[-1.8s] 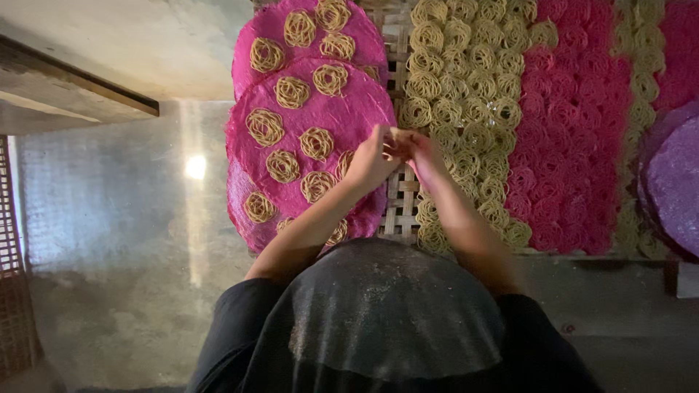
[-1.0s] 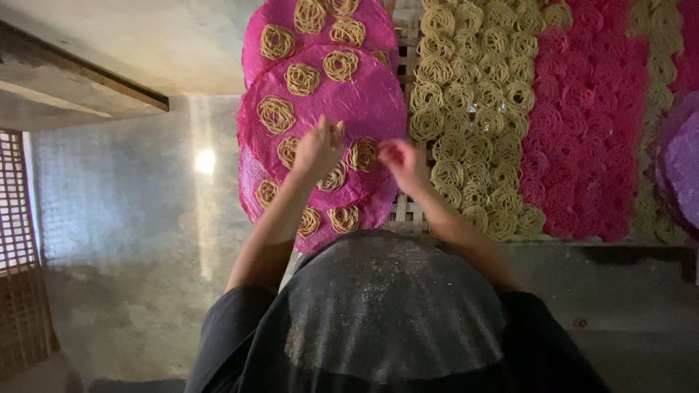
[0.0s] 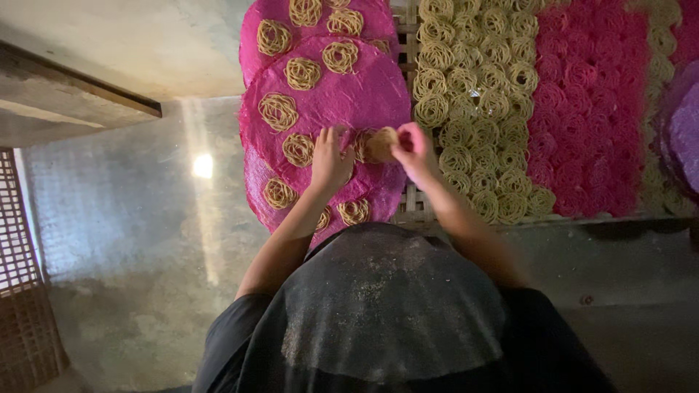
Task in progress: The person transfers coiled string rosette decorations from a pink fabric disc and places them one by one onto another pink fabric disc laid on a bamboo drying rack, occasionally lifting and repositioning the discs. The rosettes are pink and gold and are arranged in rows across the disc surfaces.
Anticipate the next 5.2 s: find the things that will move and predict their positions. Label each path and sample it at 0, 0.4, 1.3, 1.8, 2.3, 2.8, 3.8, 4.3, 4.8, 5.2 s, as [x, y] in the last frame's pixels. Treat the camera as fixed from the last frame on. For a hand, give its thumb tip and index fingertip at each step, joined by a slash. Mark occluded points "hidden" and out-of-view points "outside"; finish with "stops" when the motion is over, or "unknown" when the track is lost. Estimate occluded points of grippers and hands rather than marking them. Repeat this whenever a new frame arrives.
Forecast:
pink fabric disc: [325, 118] [325, 118] [325, 118] [325, 118] [325, 118] [325, 118] [334, 116] [334, 123] [329, 162] [326, 163]
gold coiled rosette: [381, 144] [426, 136] [424, 131] [424, 131] [424, 131] [424, 131] [424, 131] hidden hidden hidden
gold coiled rosette: [364, 147] [370, 146] [421, 161] [419, 155] [419, 155] [419, 155] [419, 155] hidden hidden hidden
gold coiled rosette: [336, 169] [336, 169] [336, 169] [358, 191] [427, 182] [429, 182] hidden hidden hidden hidden
gold coiled rosette: [298, 150] [298, 150] [298, 150] [298, 150] [298, 150] [305, 151] [416, 163] hidden hidden hidden
left hand: [351, 146]/[342, 130] [361, 142]/[359, 126] [330, 174]/[326, 151] [368, 207]/[364, 186] [293, 149]/[286, 126] [309, 145]/[302, 142] [271, 141]/[253, 126] [268, 133]/[261, 134] [253, 178]/[247, 177] [263, 191]/[246, 182]
right hand: [391, 145]/[397, 139] [433, 135]/[440, 119] [426, 160]/[432, 143] [377, 191]/[369, 199] [426, 187]/[438, 175] [381, 191]/[387, 182] [409, 170]/[422, 154] [398, 106]/[408, 103] [393, 151]/[407, 126] [388, 158]/[399, 136]

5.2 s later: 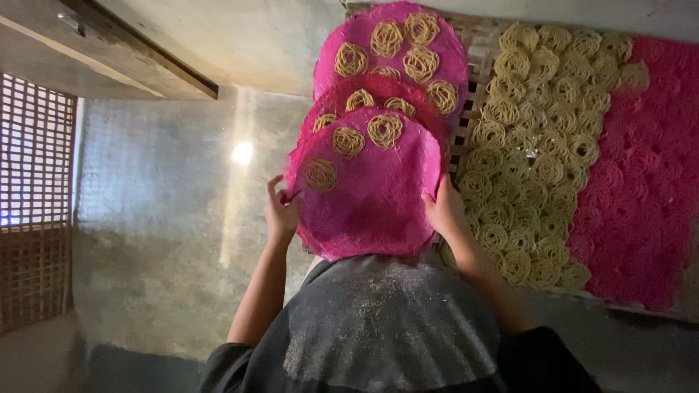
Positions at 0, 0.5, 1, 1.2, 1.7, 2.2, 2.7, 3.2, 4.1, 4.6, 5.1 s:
pink fabric disc: [366, 183] [361, 160] [378, 157] [367, 167] [390, 89] [387, 106] [385, 171] [385, 171] [385, 171] [388, 169] [395, 166]
gold coiled rosette: [320, 175] [320, 175] [320, 175] [320, 175] [320, 175] [320, 175] [320, 175] [320, 175] [320, 175] [320, 175] [342, 125]
gold coiled rosette: [347, 141] [347, 141] [347, 141] [347, 141] [347, 141] [347, 141] [347, 141] [369, 102] [421, 70] [461, 32] [467, 31]
gold coiled rosette: [384, 129] [384, 129] [384, 129] [384, 129] [384, 129] [384, 129] [384, 129] [443, 58] [494, 35] stops
left hand: [300, 194]/[285, 182] [281, 186]/[280, 176] [307, 149]/[302, 141] [302, 167]/[297, 162] [326, 85]/[312, 78] [319, 106]/[314, 102] [338, 154]/[327, 142] [361, 130]/[351, 118] [400, 90]/[398, 73] [324, 158]/[308, 144] [332, 157]/[324, 145]
right hand: [426, 191]/[441, 173] [438, 177]/[445, 179] [433, 151]/[445, 137] [423, 168]/[428, 158] [439, 78]/[477, 58] [439, 100]/[461, 79] [396, 132]/[400, 115] [450, 67]/[447, 70] [421, 80]/[417, 82] [470, 28]/[471, 16] [342, 164]/[352, 145]

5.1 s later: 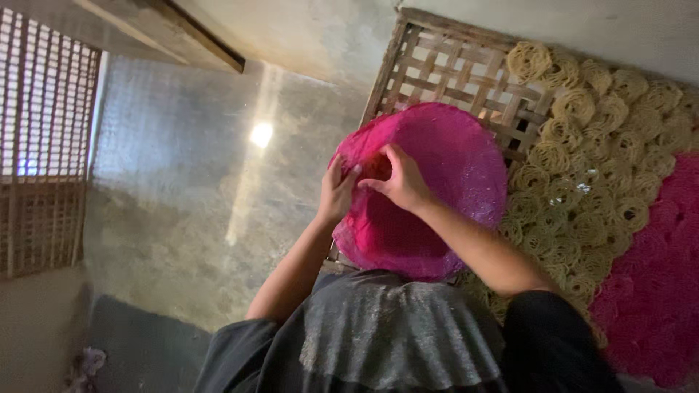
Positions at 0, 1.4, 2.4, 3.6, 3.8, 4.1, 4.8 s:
pink fabric disc: [421, 191] [411, 193] [647, 249] [665, 270] stops
gold coiled rosette: [377, 169] [497, 52] stops
gold coiled rosette: hidden hidden hidden [541, 144] [501, 83] [460, 50] [468, 47]
left hand: [355, 167]/[348, 152] [345, 179]/[346, 167] [393, 201]/[399, 180] [318, 164]/[316, 152] [359, 159]/[361, 143] [381, 153]/[375, 136] [395, 145]/[397, 138]
right hand: [365, 181]/[378, 161] [509, 44]/[522, 21] outside [527, 137]/[531, 132] [509, 72]/[512, 64] [472, 34]/[472, 24] [430, 170]/[429, 159]

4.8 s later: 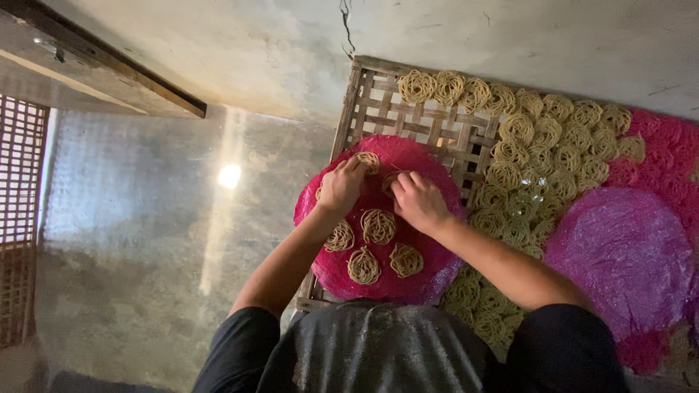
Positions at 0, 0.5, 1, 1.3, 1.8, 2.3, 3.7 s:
gold coiled rosette: [394, 184] [423, 153] [390, 80] stops
gold coiled rosette: [366, 164] [360, 156] [341, 149] [337, 138] [364, 83] [369, 75] [369, 75]
left hand: [365, 176]/[365, 168] [356, 158]/[351, 156] [332, 145]/[333, 147] [327, 134]/[330, 136] [328, 176]/[317, 165] [323, 190]/[320, 188] [370, 216]/[372, 197]
right hand: [400, 195]/[398, 185] [430, 142]/[429, 145] [393, 75]/[397, 61] [364, 99]/[367, 87] [366, 75]/[368, 63] [345, 150]/[354, 146] [392, 251]/[397, 230]

